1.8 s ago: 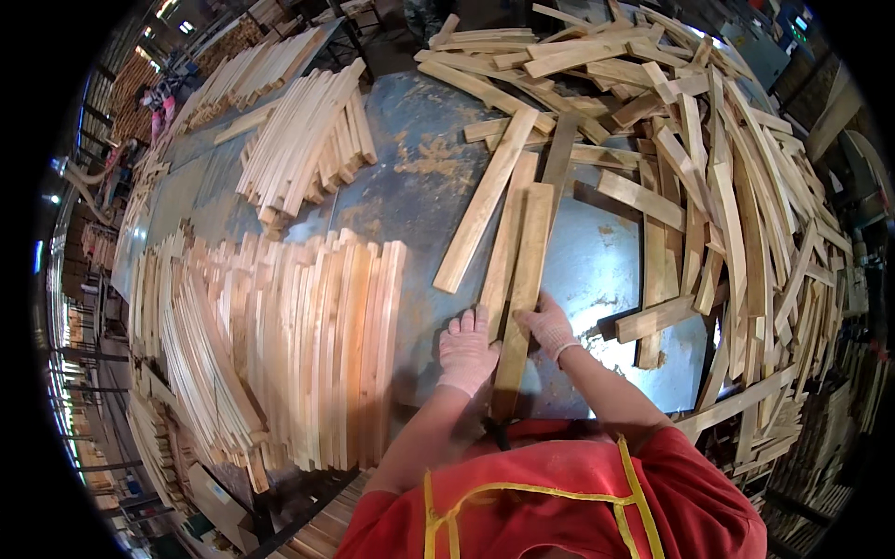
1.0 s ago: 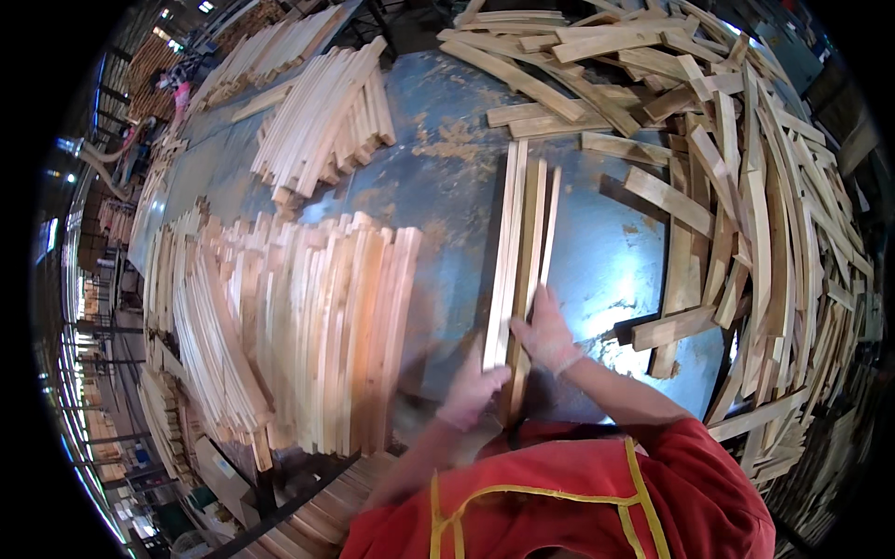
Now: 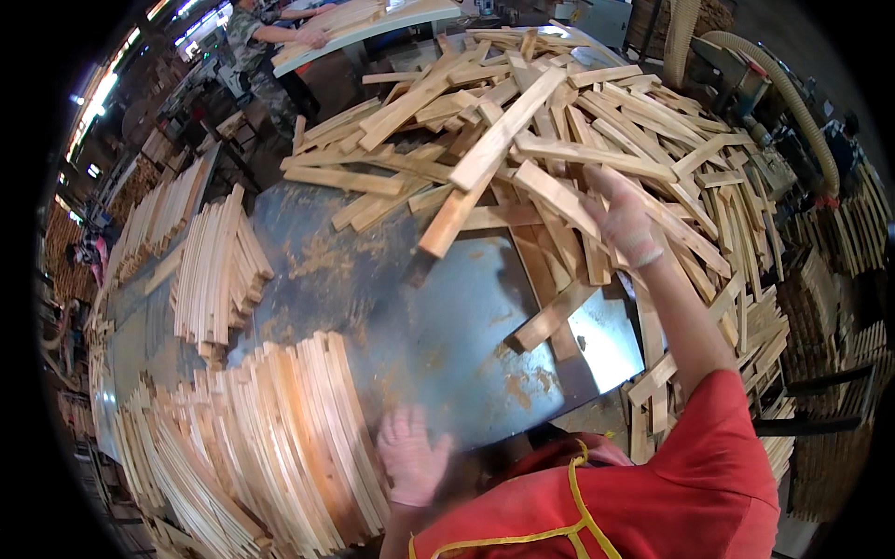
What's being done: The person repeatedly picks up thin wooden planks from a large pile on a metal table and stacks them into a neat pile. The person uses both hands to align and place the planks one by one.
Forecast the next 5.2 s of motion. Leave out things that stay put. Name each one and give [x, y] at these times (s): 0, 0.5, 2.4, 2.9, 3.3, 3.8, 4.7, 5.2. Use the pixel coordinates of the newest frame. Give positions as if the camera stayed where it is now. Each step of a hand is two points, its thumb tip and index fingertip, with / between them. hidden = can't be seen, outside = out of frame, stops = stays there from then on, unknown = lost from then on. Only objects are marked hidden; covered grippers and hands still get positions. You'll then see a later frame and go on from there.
wide tan wooden plank: hidden hidden [526, 258] [382, 415] [361, 428] [361, 428] [361, 428] hidden
brown wooden plank: [566, 205] [566, 205] [597, 270] [442, 388] [370, 432] [374, 420] [374, 420] hidden
pale wooden plank: [594, 157] [555, 214] [531, 251] [531, 251] [531, 251] [490, 265] [390, 415] [384, 422]
greyish wooden plank: hidden hidden [695, 338] [695, 338] [695, 338] [688, 347] [392, 417] [395, 418]
left hand: [446, 438]/[416, 409] [498, 444]/[477, 413] [514, 373]/[504, 345] [423, 495]/[399, 480] [428, 477]/[391, 457] [506, 344]/[481, 330] [432, 472]/[395, 457] [514, 429]/[501, 393]
right hand: [582, 201]/[588, 169] [549, 214]/[548, 183] [580, 316]/[600, 281] [467, 453]/[467, 416] [436, 454]/[426, 421] [687, 343]/[684, 347] [407, 448]/[408, 433] [662, 324]/[682, 311]

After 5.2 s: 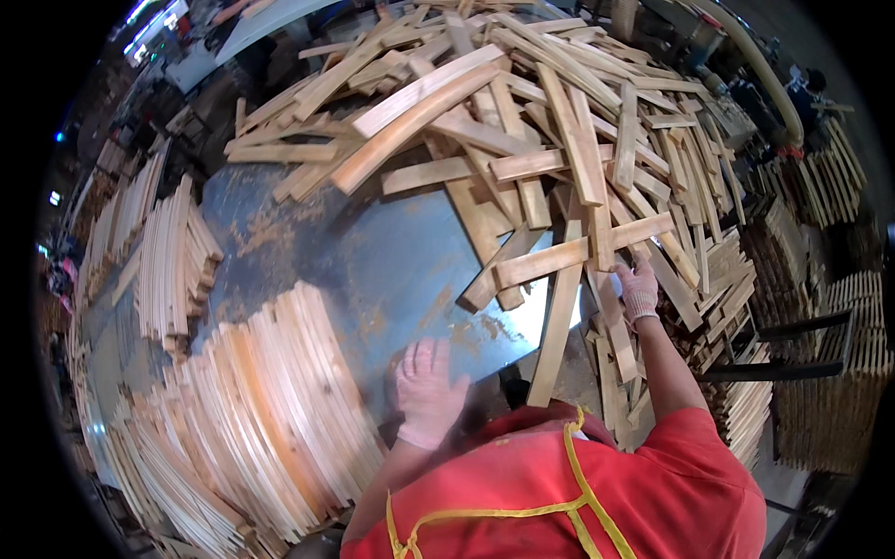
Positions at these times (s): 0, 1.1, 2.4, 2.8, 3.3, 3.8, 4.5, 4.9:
thin wooden plank: [613, 319] [363, 344] [370, 375] [368, 380] [340, 384] hidden hidden hidden
tan wooden plank: [548, 162] [550, 161] [387, 359] [389, 369] [356, 345] [369, 374] stops
orange-tinted wooden plank: [413, 123] [413, 123] [413, 123] [413, 123] [413, 123] [401, 135] [405, 343] [306, 416]
left hand: [463, 380]/[443, 342] [397, 428]/[362, 410] [426, 469]/[434, 461] [423, 489]/[427, 474] [411, 447]/[365, 435] [421, 431]/[380, 417] [376, 480]/[385, 473] [315, 498]/[336, 480]
right hand: [613, 264]/[634, 251] [580, 170]/[589, 145] [363, 360]/[371, 335] [381, 372]/[374, 350] [369, 386]/[363, 392] [425, 77]/[420, 83] [415, 371]/[409, 351] [545, 349]/[507, 323]

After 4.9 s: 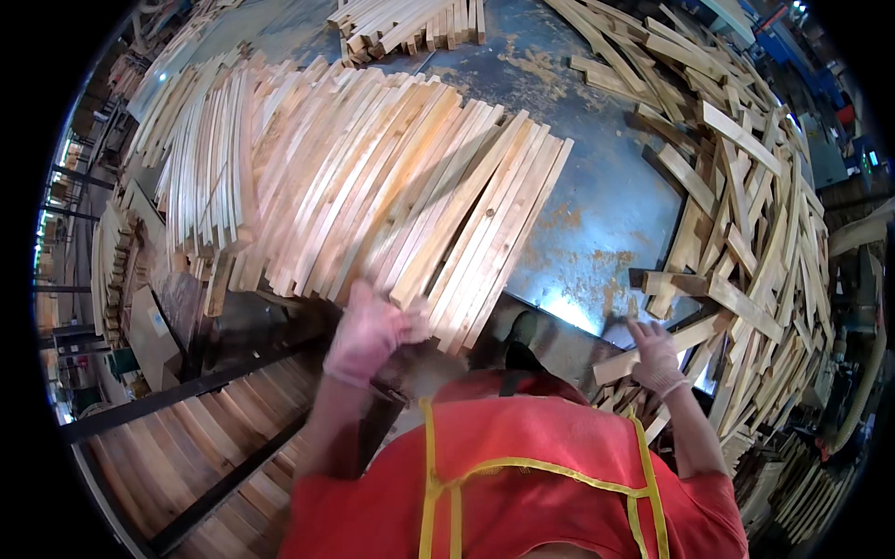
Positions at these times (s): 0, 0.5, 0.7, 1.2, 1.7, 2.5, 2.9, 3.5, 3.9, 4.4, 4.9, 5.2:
orange-tinted wooden plank: [459, 210] [419, 189] [411, 198] hidden hidden hidden hidden hidden hidden hidden hidden hidden
long pale wooden plank: [664, 347] [638, 302] [585, 269] [535, 211] [528, 187] [514, 213] [517, 218] hidden hidden hidden hidden hidden
bundle of aligned wooden planks: hidden hidden hidden hidden hidden [482, 223] [481, 234] [502, 233] [570, 125] [495, 213] [485, 202] [481, 216]
left hand: [380, 280]/[411, 284] [374, 268]/[365, 222] [371, 270]/[350, 229] [501, 308]/[493, 272] [521, 254]/[499, 239] [270, 136]/[255, 125] [383, 324]/[390, 338] [476, 218]/[442, 214] [544, 138]/[485, 102] [424, 219]/[436, 187] [507, 284]/[516, 234] [604, 313]/[634, 264]
right hand: [635, 362]/[633, 318] [633, 291]/[636, 277] [597, 221]/[588, 229] [563, 155]/[566, 149] [590, 164]/[596, 149] [501, 261]/[516, 231] [496, 256]/[517, 226] [543, 210]/[555, 201] [607, 140]/[620, 111] [519, 258]/[527, 230] [504, 249]/[505, 226] [676, 286]/[692, 263]

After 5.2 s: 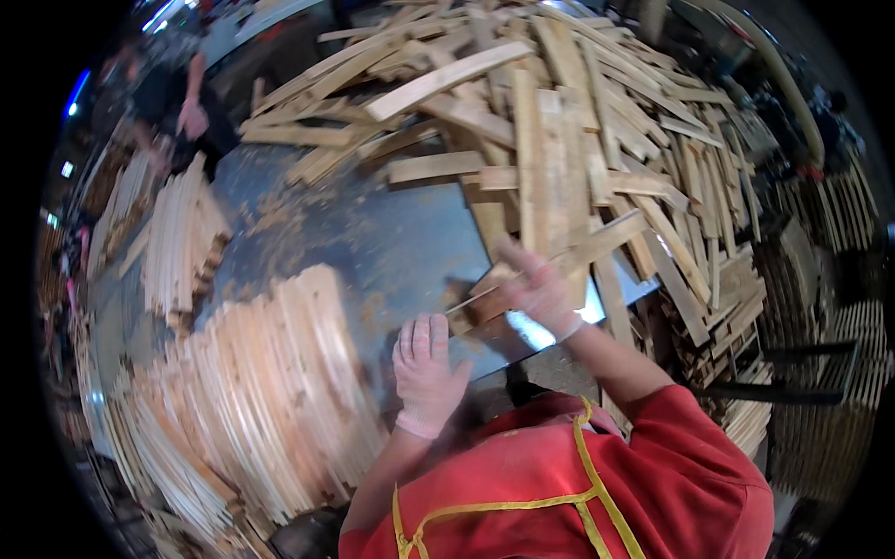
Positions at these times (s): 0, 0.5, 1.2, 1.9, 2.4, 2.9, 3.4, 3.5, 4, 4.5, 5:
flat wooden plank: [562, 266] [532, 220] [210, 433] [226, 450] [226, 450] [226, 450] [226, 450] [226, 450] hidden hidden hidden
curved yellowish wooden plank: [527, 161] [527, 161] [463, 290] [487, 209] [472, 222] [370, 345] [358, 358] [358, 358] hidden hidden hidden
curved pale wooden plank: [552, 175] hidden hidden [516, 238] [503, 254] [382, 336] [372, 355] [372, 355] hidden hidden hidden
light wooden plank: hidden hidden hidden [525, 147] [525, 147] [525, 147] [493, 135] [504, 179] hidden hidden hidden
whitish wooden plank: [447, 77] [447, 77] [447, 77] [447, 77] [447, 77] [447, 77] [447, 77] [447, 77] [419, 145] [434, 175] [418, 309]
left hand: [466, 362]/[440, 315] [469, 346]/[437, 298] [265, 470]/[247, 467] [420, 410]/[389, 383] [487, 279]/[469, 269] [426, 413]/[390, 400] [455, 386]/[418, 352] [481, 361]/[447, 326] [495, 359]/[464, 330] [476, 400]/[443, 375] [439, 416]/[385, 389]
right hand: [500, 282]/[500, 244] [606, 270]/[609, 249] [470, 310]/[467, 303] [504, 227]/[526, 195] [505, 266]/[499, 246] [403, 373]/[400, 352] [540, 222]/[549, 190] [529, 268]/[524, 239] [436, 132]/[414, 121] [508, 203]/[503, 155] [430, 355]/[427, 335]

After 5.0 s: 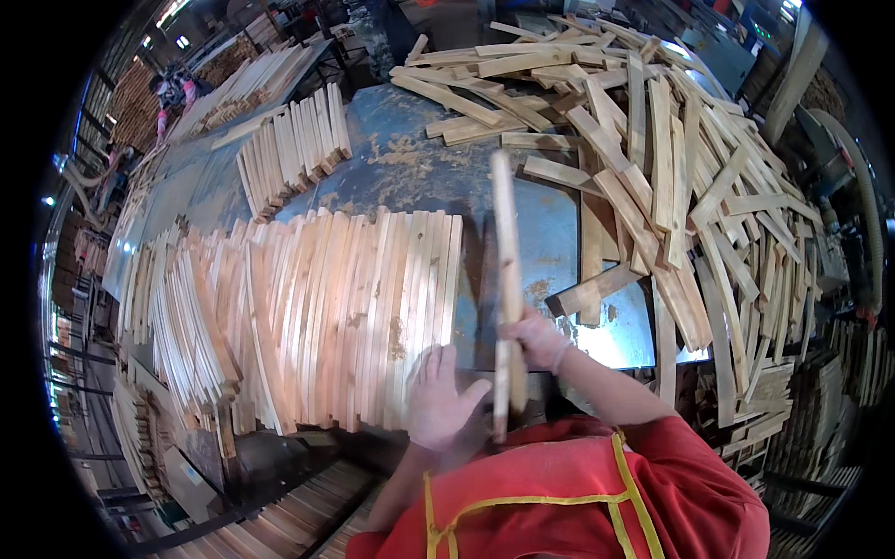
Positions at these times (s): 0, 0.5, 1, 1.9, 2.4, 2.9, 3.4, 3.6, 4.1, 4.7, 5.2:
whitish wooden plank: [508, 286] [471, 293] [472, 305] [472, 305] hidden hidden hidden hidden hidden hidden hidden
yellowish wooden plank: [660, 154] [671, 140] [584, 235] [482, 303] [476, 309] [476, 309] hidden hidden hidden hidden hidden
curved tan wooden plank: hidden hidden [653, 267] [653, 267] [622, 257] [526, 296] [487, 313] [493, 310] hidden hidden hidden
curved tan wooden plank: hidden hidden hidden [669, 254] [651, 244] [563, 295] [499, 312] [500, 309] [500, 309] hidden hidden
long pale wooden plank: hidden hidden hidden [623, 188] [623, 188] [623, 188] [623, 188] [599, 183] [557, 267] [506, 322] hidden
bundle of aligned wooden planks: hidden hidden hidden hidden hidden hidden hidden hidden hidden [461, 329] [503, 315]
left hand: [482, 389]/[446, 345] [467, 360]/[445, 326] [574, 312]/[570, 301] [499, 387]/[470, 360] [572, 378]/[555, 341] [546, 348]/[541, 338] [505, 383]/[483, 351] [504, 382]/[486, 349] [509, 380]/[487, 349] [391, 419]/[401, 410] [459, 336]/[440, 342]
right hand: [499, 332]/[500, 316] [648, 188]/[667, 165] [628, 254]/[631, 225] [496, 371]/[486, 343] [651, 312]/[666, 260] [561, 312]/[564, 284] [535, 313]/[529, 297] [639, 241]/[652, 205] [575, 308]/[572, 283] [519, 314]/[529, 286] [531, 279]/[541, 273]

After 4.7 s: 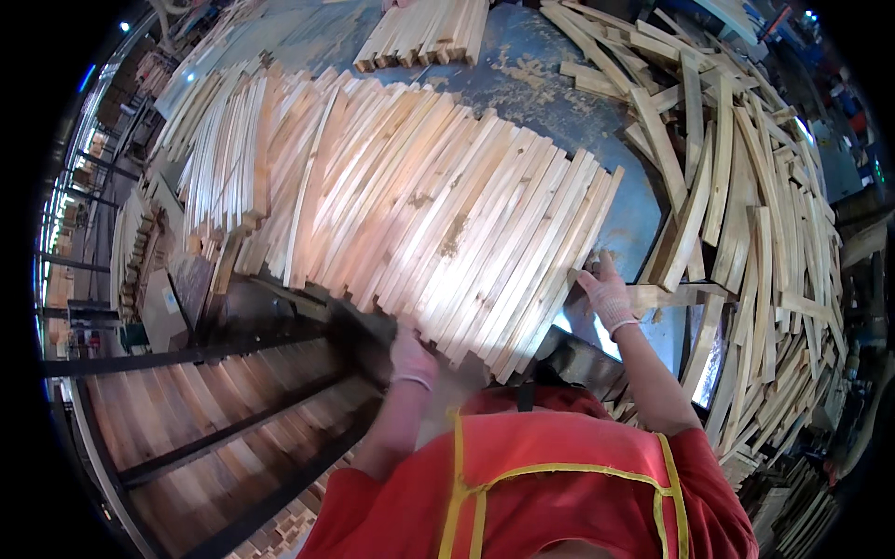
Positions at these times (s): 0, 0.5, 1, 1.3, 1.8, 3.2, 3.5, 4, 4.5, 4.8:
bundle of aligned wooden planks: [520, 259] [576, 255] [652, 132] [683, 217] [538, 264] [552, 258] [549, 258] [547, 229] stops
peach wooden plank: hidden hidden hidden hidden hidden [526, 210] [394, 182] [390, 188] [390, 188] hidden
thin light wooden plank: hidden hidden hidden hidden hidden hidden hidden [478, 211] [455, 195] [440, 168]
left hand: [406, 313]/[419, 309] [518, 264]/[493, 261] [597, 190]/[545, 144] [571, 214]/[550, 155] [478, 271]/[480, 248] [517, 271]/[497, 223] [377, 238]/[362, 198] [426, 266]/[419, 231] [467, 224]/[450, 211] [439, 179]/[428, 151]
right hand: [581, 273]/[600, 253] [606, 248]/[612, 248] [677, 202]/[674, 188] [699, 227]/[705, 207] [601, 305]/[607, 277] [587, 293]/[594, 266] [568, 290]/[591, 264] [530, 162]/[536, 131] [524, 157]/[508, 125] [566, 287]/[580, 273]

